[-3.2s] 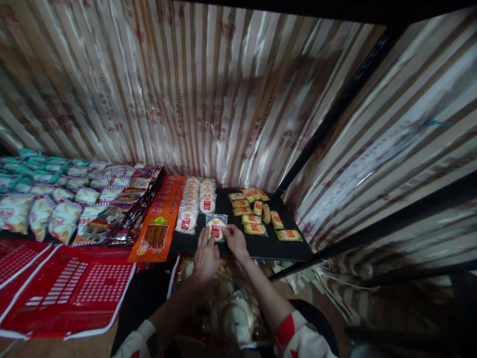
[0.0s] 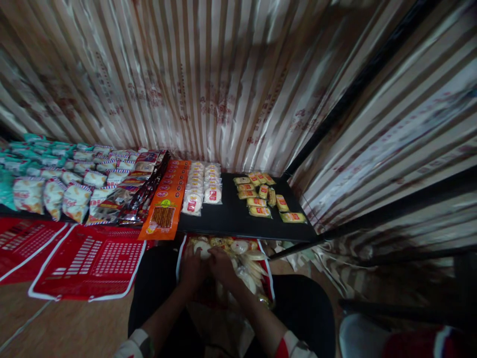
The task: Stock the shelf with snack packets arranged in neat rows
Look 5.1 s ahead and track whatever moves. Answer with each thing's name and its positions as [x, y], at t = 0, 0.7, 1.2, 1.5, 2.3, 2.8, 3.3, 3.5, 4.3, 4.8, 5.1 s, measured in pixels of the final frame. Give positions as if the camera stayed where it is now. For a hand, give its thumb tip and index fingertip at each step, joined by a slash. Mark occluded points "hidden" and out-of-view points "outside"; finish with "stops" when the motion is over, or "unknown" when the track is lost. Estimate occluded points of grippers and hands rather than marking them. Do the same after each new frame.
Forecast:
round white rice cracker packet with red label: [202, 250] [212, 253] [219, 245] [219, 233] [215, 204] [214, 201] stops
left hand: [204, 261]/[202, 251] [214, 253]/[211, 249] [209, 240]/[212, 231] [210, 234]/[213, 223] [215, 225]/[216, 212] [215, 223]/[216, 209] [215, 222]/[217, 209] [216, 222]/[218, 209] [204, 262]/[207, 255] [228, 279]/[229, 267] [232, 279]/[233, 269]
right hand: [214, 259]/[206, 253] [218, 258]/[215, 255] [228, 245]/[223, 243] [228, 233]/[224, 232] [222, 203]/[220, 203] [221, 199]/[221, 198] [221, 200]/[221, 197] [221, 200]/[221, 197] [236, 249]/[229, 245] [260, 269]/[255, 256] [261, 261]/[253, 254]

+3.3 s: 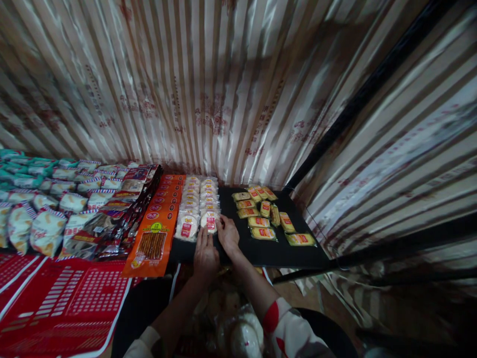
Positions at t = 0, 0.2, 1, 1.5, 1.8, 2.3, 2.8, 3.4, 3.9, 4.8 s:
round white rice cracker packet with red label: hidden hidden hidden hidden hidden [258, 295] [249, 301] [230, 281] [213, 241] [211, 232]
left hand: [212, 249]/[214, 233] [213, 249]/[215, 233] [199, 302]/[204, 291] [229, 326]/[230, 307] [233, 325]/[235, 308] [244, 309]/[241, 284] [235, 297]/[238, 287] [219, 274]/[224, 258] [212, 270]/[215, 249] [211, 262]/[213, 245]
right hand: [219, 221]/[218, 217] [219, 221]/[219, 217] [237, 287]/[229, 280] [267, 309]/[260, 290] [267, 296]/[257, 286] [281, 298]/[271, 288] unknown

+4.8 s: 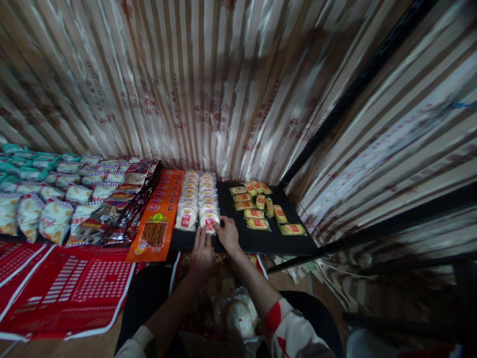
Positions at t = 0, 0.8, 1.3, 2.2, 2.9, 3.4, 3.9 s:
bunch of small yellow snack packets: [254, 204] [254, 204] [255, 204] [264, 205] stops
left hand: [209, 248]/[211, 234] [210, 244]/[210, 230] [209, 244]/[212, 231] [209, 244]/[215, 229] [215, 280]/[223, 270] [222, 310]/[227, 303] [222, 299]/[225, 306]
right hand: [217, 222]/[219, 220] [216, 221]/[218, 217] [231, 207]/[230, 200] [240, 202]/[240, 195] [249, 262]/[241, 256] [252, 309]/[247, 294] [253, 305]/[248, 299]

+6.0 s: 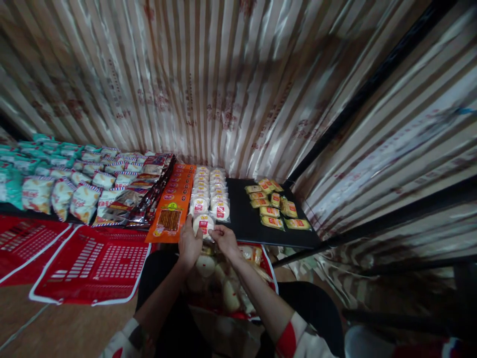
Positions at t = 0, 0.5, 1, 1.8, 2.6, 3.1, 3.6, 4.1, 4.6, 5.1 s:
round white rice cracker packet with red label: [203, 226] [199, 214] stops
round white rice cracker packet with red label: hidden hidden hidden hidden hidden [206, 266] [208, 268] [211, 267] [215, 259] [223, 239]
right hand: [209, 231]/[210, 231] [206, 220]/[208, 219] [207, 221]/[207, 215] [221, 217]/[221, 207] [233, 260]/[227, 253] [230, 287]/[224, 280] [220, 286]/[213, 272] [219, 264]/[215, 261] [223, 256]/[221, 251] [230, 242]/[229, 242]

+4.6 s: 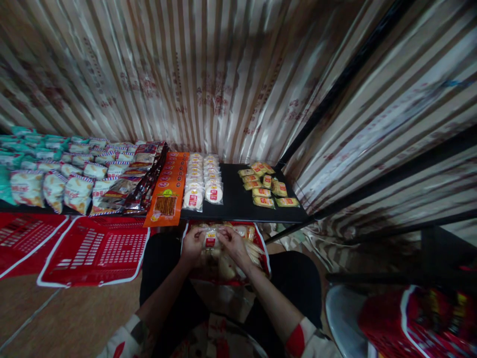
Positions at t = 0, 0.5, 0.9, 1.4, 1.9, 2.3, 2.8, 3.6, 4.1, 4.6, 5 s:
round white rice cracker packet with red label: [193, 199] [193, 199] [193, 199] [193, 199] [193, 199] [193, 199] [193, 199] [194, 189] [195, 191] [195, 190] [193, 194]
round white rice cracker packet with red label: [211, 238] [218, 219] [216, 203] [215, 200] [214, 196] [213, 193] stops
left hand: [205, 233]/[207, 232] [209, 221]/[208, 209] [213, 220]/[219, 209] [213, 218]/[218, 208] [213, 215]/[216, 205] [214, 211]/[215, 202] [213, 209]/[214, 198] [202, 199]/[194, 187] [203, 196]/[194, 185] [205, 196]/[196, 185] [217, 230]/[221, 222]
right hand: [218, 234]/[217, 231] [224, 221]/[223, 222] [222, 203]/[222, 206] [220, 202]/[224, 200] [220, 200]/[221, 197] [219, 196]/[221, 193] [218, 195]/[223, 191] [220, 194]/[224, 189] [219, 195]/[223, 187] [221, 194]/[223, 189] [224, 204]/[222, 199]

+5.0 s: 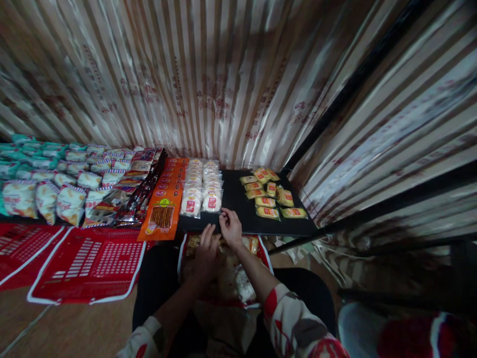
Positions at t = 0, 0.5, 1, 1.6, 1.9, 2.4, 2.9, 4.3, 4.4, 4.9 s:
round white rice cracker packet with red label: hidden [230, 272] [219, 271] [223, 263] [224, 257] [217, 256] [217, 226] [212, 206] stops
left hand: [215, 246]/[220, 236] [221, 279]/[221, 267] [207, 267]/[209, 262] [214, 247]/[211, 255] [217, 256]/[212, 259] [212, 252]/[209, 251] [210, 226]/[206, 212] [208, 227]/[212, 217] [208, 227]/[212, 217] [205, 232]/[211, 223]
right hand: [223, 216]/[221, 211] [252, 276]/[246, 267] [224, 286]/[222, 268] [231, 263]/[228, 261] [229, 259]/[229, 259] [225, 257]/[230, 241] [221, 228]/[222, 225] [217, 208]/[219, 205] [217, 208]/[219, 205] [227, 219]/[226, 213]

